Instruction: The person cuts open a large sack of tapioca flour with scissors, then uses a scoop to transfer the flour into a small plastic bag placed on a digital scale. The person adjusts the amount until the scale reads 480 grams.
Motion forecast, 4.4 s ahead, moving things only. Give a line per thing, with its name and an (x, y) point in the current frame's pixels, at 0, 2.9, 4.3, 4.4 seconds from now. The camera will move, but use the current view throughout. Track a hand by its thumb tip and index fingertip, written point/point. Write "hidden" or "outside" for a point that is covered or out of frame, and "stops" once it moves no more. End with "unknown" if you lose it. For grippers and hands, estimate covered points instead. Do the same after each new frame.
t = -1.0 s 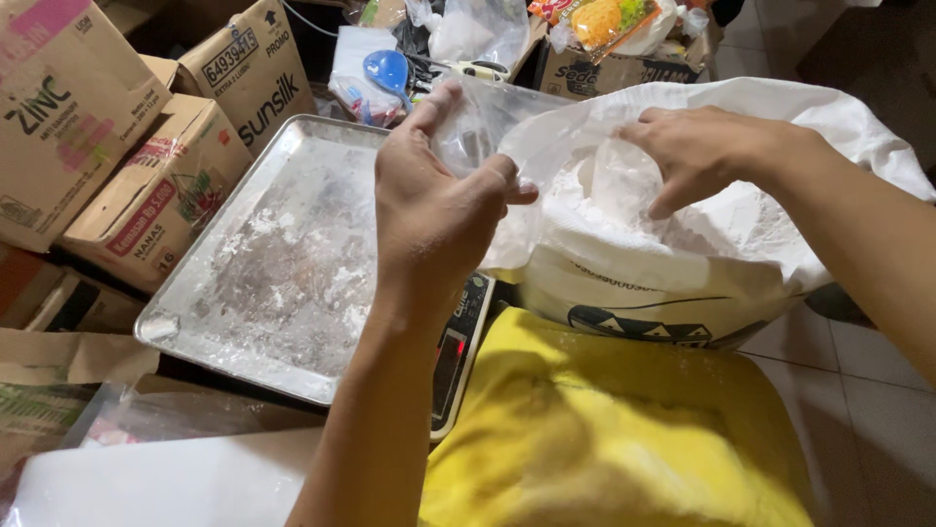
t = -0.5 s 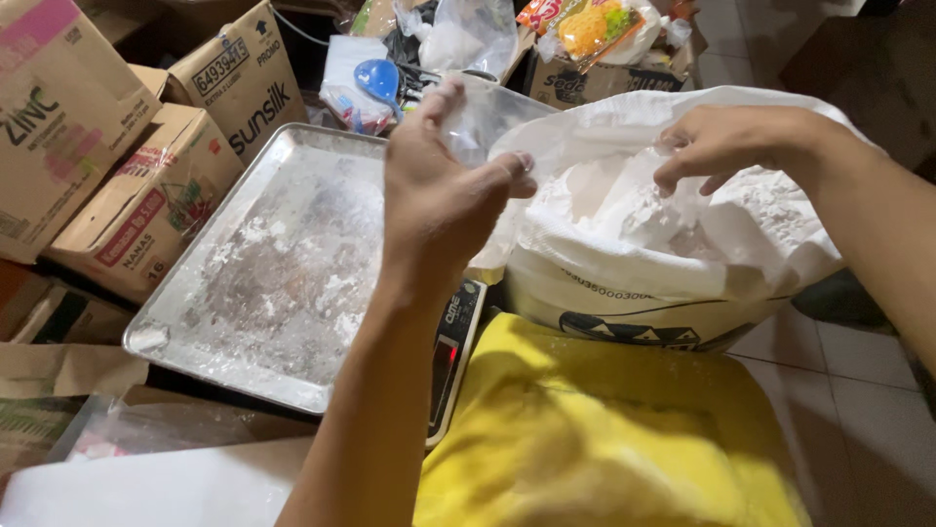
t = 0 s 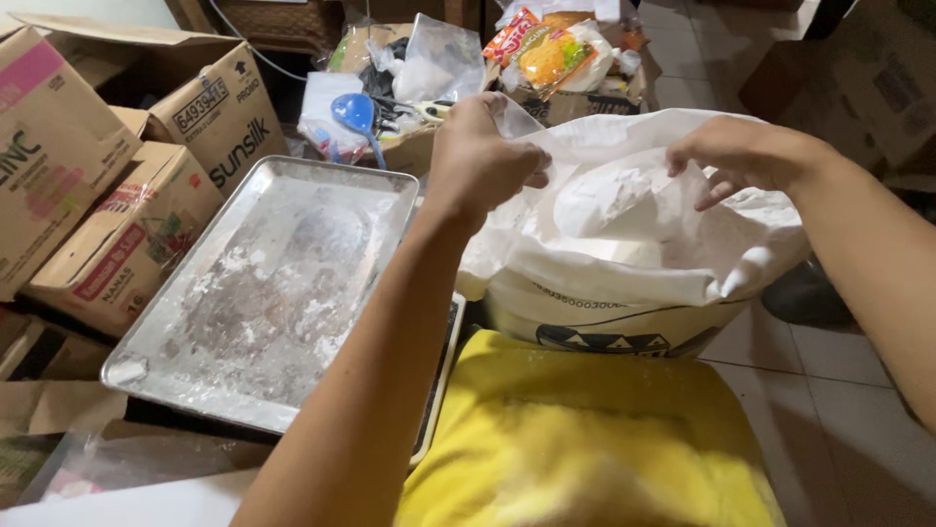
small clear plastic bag: (500, 205) (494, 224) (489, 257) (489, 260)
translucent plastic scoop: (622, 202) hidden (623, 227) (630, 223)
left hand: (540, 154)/(507, 107) (517, 136)/(524, 102) (509, 173)/(507, 145) (509, 166)/(510, 142)

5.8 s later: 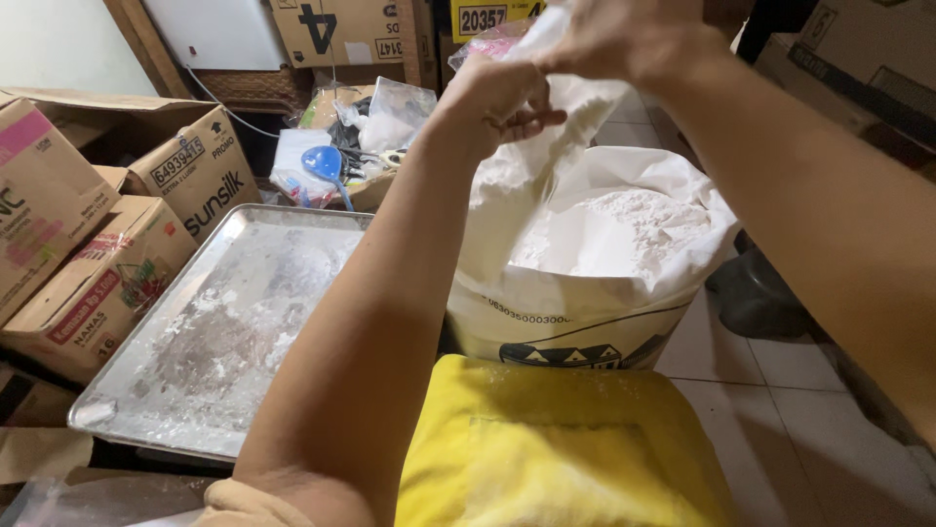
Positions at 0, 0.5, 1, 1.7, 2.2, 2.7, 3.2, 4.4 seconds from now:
small clear plastic bag: (505, 202) (528, 176) (526, 216) (523, 223) (514, 206) (502, 182) (373, 163) (218, 314)
translucent plastic scoop: (570, 73) (577, 40) (573, 91) (586, 68) (621, 157) (563, 236) stops
left hand: (548, 99)/(549, 88) (554, 73)/(555, 60) (540, 146)/(549, 129) (535, 162)/(540, 129) (509, 154)/(501, 118) (489, 109)/(483, 69) (311, 98)/(301, 41) (121, 294)/(111, 271)
right hand: (535, 74)/(568, 26) (534, 33)/outside (541, 105)/(547, 29) (578, 60)/outside (611, 138)/(651, 94) (559, 109)/(559, 124) (410, 65)/(409, 71) (209, 237)/(227, 251)

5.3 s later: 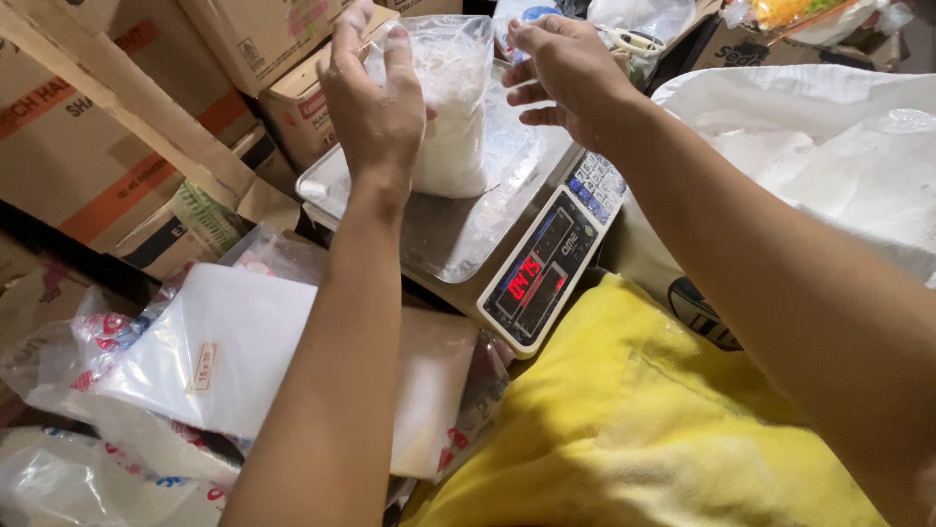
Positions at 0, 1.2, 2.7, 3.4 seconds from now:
blue plastic spoon: (566, 7) (566, 7) outside (761, 152)
left hand: (395, 28)/(380, 12) (731, 213)/(763, 195) (642, 109)/(644, 83) (696, 169)/(709, 155)
right hand: (514, 28)/(512, 49) (783, 192)/(875, 107) (676, 35)/(674, 18) (797, 183)/(801, 177)

